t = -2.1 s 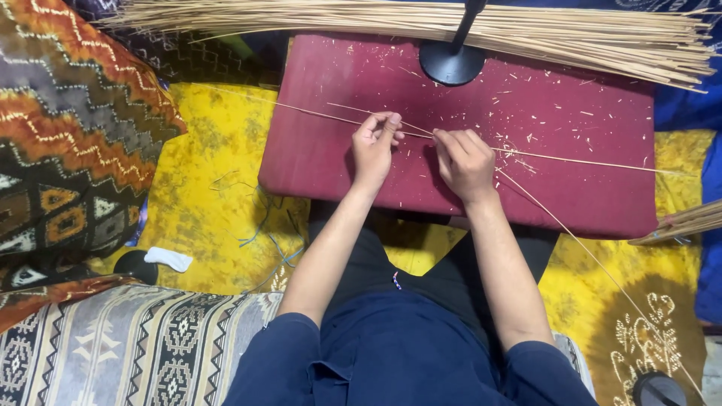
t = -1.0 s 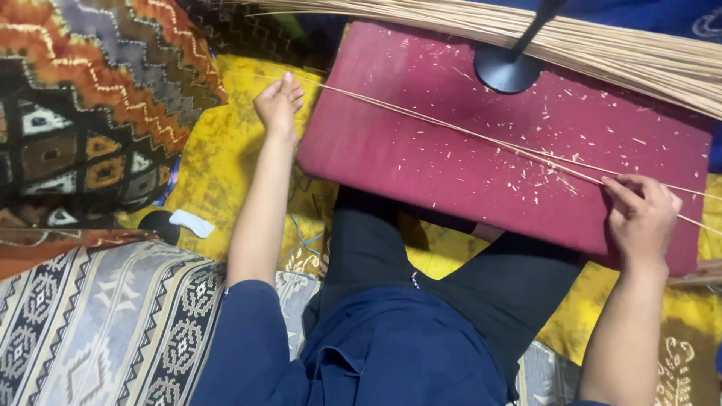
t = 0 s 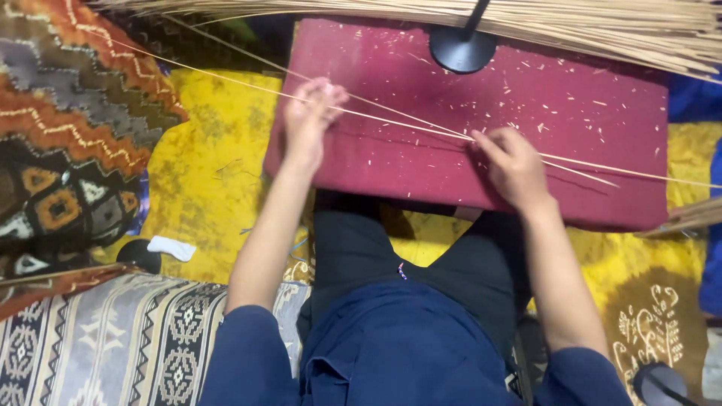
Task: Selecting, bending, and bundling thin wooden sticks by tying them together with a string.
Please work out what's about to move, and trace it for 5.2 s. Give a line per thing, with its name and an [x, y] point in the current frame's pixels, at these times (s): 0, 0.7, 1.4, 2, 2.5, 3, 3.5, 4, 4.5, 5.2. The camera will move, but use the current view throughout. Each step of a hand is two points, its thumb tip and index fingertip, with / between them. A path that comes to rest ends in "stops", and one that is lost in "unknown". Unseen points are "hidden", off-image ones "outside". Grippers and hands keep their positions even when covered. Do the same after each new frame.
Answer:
thin wooden stick: [389, 109] [353, 107] [341, 106] [335, 112] [350, 115] [353, 116] [365, 111] [421, 112] [462, 129] [457, 129]
thin wooden stick: [417, 129] [426, 116] [387, 110] [379, 113] [347, 114] [343, 116] [353, 114] [406, 109] [450, 128] [443, 128]
left hand: [328, 90]/[322, 80] [384, 109]/[379, 105] [390, 110]/[389, 106] [389, 113]/[390, 109] [414, 112]/[411, 110] [420, 115]/[416, 113] [418, 114]/[418, 112] [351, 99]/[354, 97] [395, 119]/[398, 119] [245, 94]/[251, 90]
right hand: [495, 147]/[471, 135] [506, 132]/[491, 121] [541, 136]/[557, 121] [649, 126]/[673, 117] [577, 122]/[589, 111] [579, 124]/[594, 112] [602, 129]/[610, 130] [692, 155]/[703, 149] [596, 140]/[592, 141] [656, 161]/[653, 159]

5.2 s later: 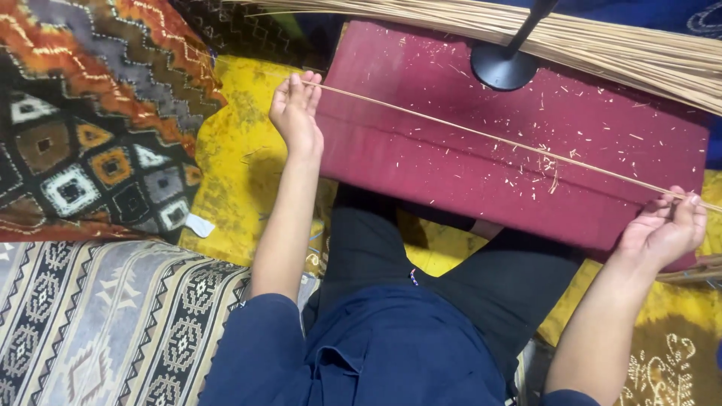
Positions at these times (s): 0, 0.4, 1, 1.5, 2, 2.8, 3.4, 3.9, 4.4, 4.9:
thin wooden stick: [496, 139] [494, 138] [497, 142] [503, 146] [493, 147] [493, 149] [500, 149] [502, 151] [507, 154] [509, 157]
thin wooden stick: [485, 135] [483, 136] [485, 139] [491, 144] [482, 144] [481, 146] [494, 148] [495, 154] [500, 155] [502, 155]
left hand: [292, 79]/[298, 76] [277, 79]/[279, 71] [281, 87]/[274, 80] [280, 88]/[276, 84] [277, 87]/[268, 79] [282, 91]/[272, 84] [268, 96]/[272, 88] [267, 94]/[267, 88] [267, 96]/[273, 96] [265, 99]/[269, 96]

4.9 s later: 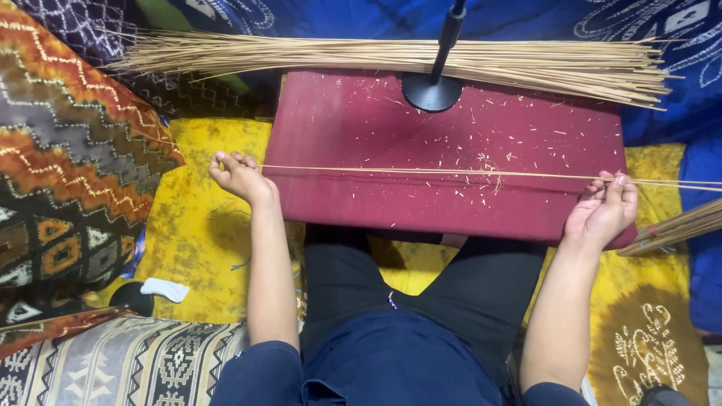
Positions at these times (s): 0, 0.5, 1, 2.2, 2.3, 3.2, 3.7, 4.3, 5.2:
thin wooden stick: [451, 171] [446, 165] [448, 163] [443, 171] [440, 174] [437, 168] [437, 163] [441, 168] [447, 179]
thin wooden stick: [446, 171] [440, 166] [442, 163] [438, 173] [436, 180] [431, 168] [432, 164] [436, 170] [442, 185]
left hand: [216, 156]/[220, 152] [221, 153]/[223, 151] [224, 158]/[217, 152] [232, 151]/[231, 148] [232, 152]/[230, 146] [226, 152]/[228, 148] [224, 151]/[231, 147] [226, 152]/[227, 149] [237, 149]/[235, 143]

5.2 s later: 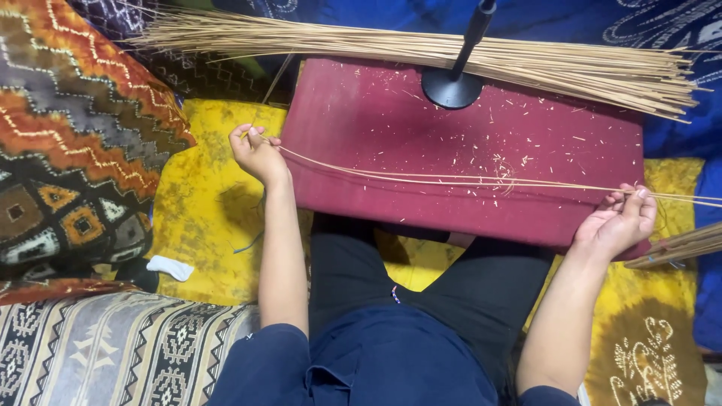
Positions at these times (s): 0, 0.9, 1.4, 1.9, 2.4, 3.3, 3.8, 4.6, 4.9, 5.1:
thin wooden stick: [463, 177] [459, 160] [466, 148] [465, 160] [454, 147] [446, 151] [424, 162] [428, 150] [436, 145] [443, 147]
thin wooden stick: [457, 183] [454, 161] [466, 150] [465, 161] [454, 147] [446, 151] [424, 162] [428, 152] [436, 145] [443, 147]
left hand: [252, 132]/[251, 126] [251, 132]/[249, 123] [252, 131]/[229, 124] [269, 116]/[282, 116] [354, 125]/[359, 126] [239, 119]/[243, 115] [204, 135]/[209, 135] [191, 147]/[199, 139] [276, 128]/[291, 111] [368, 134]/[370, 121]
right hand: [645, 191]/[644, 193] [645, 192]/[644, 192] [646, 192]/[642, 192] [629, 184]/[629, 186] [575, 164]/[577, 167] [589, 170]/[588, 171] [589, 172]/[589, 173] [594, 176]/[593, 179] [587, 172]/[587, 174] [574, 167]/[574, 169]

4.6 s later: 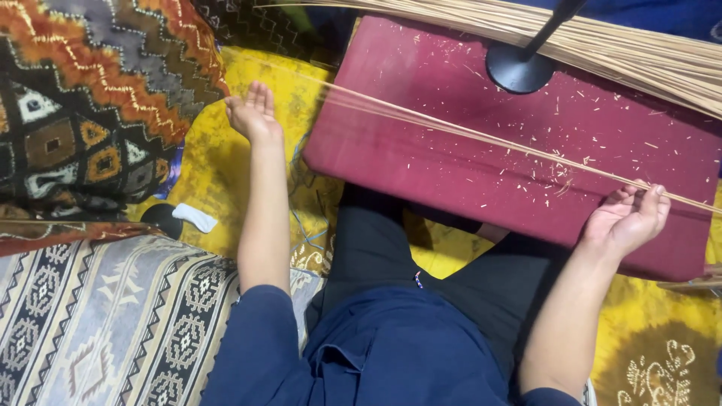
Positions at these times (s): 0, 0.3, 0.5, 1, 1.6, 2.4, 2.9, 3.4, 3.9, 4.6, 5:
thin wooden stick: [474, 134] [486, 130] [496, 133] [476, 131] [439, 121] [442, 125] [386, 104] [372, 109] [377, 113] [425, 130] [461, 114]
thin wooden stick: [474, 136] [486, 130] [496, 133] [476, 133] [438, 122] [442, 125] [386, 104] [367, 108] [371, 111] [371, 115] [364, 105]
left hand: [229, 98]/[236, 91] [322, 89]/[339, 72] [418, 108]/[422, 94] [424, 115]/[429, 114] [391, 105]/[397, 103] [394, 109]/[396, 106] [420, 111]/[416, 111] [449, 128]/[445, 124] [457, 135]/[452, 131] [460, 136]/[456, 134] [460, 135]/[458, 132]
right hand: [660, 189]/[658, 191] [654, 183]/[654, 185] [641, 176]/[641, 177] [630, 176]/[626, 173] [656, 179]/[697, 185] [650, 188]/[718, 202] [648, 177]/[671, 179] [627, 173]/[649, 175] [616, 171]/[649, 167] [622, 168]/[684, 165] [598, 173]/[622, 165]

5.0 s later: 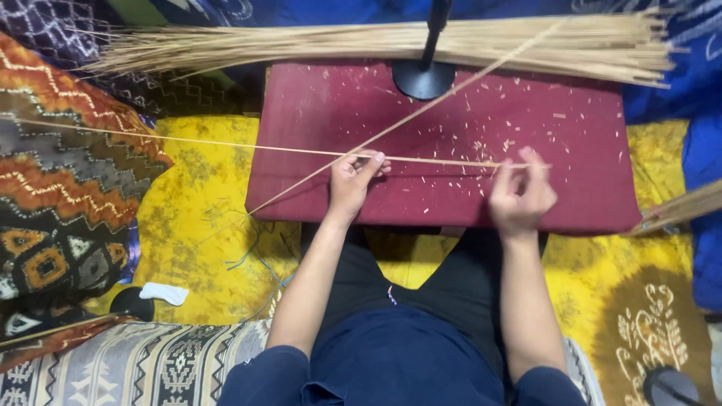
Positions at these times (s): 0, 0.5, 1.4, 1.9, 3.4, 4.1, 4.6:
thin wooden stick: [378, 136] [378, 148] [339, 158] [381, 148] [419, 149] [381, 153] [353, 158]
thin wooden stick: [288, 150] [275, 148] [304, 160] [276, 161] [280, 158] [310, 158] [325, 153]
left hand: [382, 156]/[381, 153] [385, 159]/[383, 154] [374, 155]/[374, 148] [362, 147]/[365, 146] [381, 158]/[382, 154] [373, 154]/[376, 151] [360, 150]/[364, 151]
right hand: [510, 160]/[524, 149] [415, 136]/[403, 133] [453, 143]/[439, 145] [479, 130]/[473, 132] [489, 135]/[474, 132] [544, 137]/[613, 147] [588, 156]/[580, 143]

